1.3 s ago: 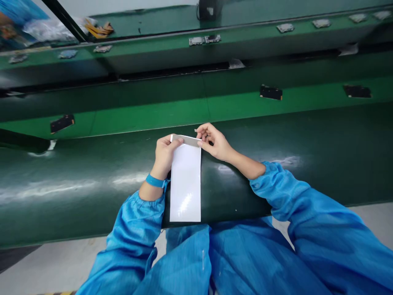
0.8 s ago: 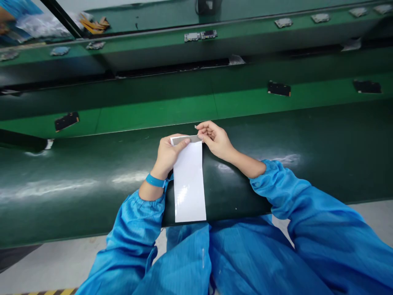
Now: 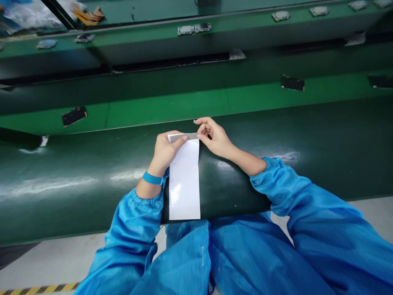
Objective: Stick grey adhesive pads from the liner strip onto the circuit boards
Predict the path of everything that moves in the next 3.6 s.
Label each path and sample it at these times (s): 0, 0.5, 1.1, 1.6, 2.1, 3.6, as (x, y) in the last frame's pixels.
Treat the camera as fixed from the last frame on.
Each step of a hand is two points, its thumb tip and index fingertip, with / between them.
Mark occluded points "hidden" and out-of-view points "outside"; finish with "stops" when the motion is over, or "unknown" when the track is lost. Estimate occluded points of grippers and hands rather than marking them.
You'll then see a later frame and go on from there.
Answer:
white liner strip with grey pads: (184, 176) (183, 177) (183, 178) (166, 184) (167, 197) (170, 200)
small grey adhesive pad: hidden hidden (200, 139) (201, 127) (110, 114) hidden
left hand: (189, 138)/(185, 140) (189, 139)/(185, 141) (190, 139)/(186, 141) (177, 142)/(178, 143) (180, 155)/(184, 155) (185, 155)/(184, 158)
right hand: (198, 136)/(195, 125) (202, 135)/(195, 125) (202, 134)/(194, 128) (201, 125)/(201, 111) (112, 112)/(97, 101) (129, 117)/(118, 112)

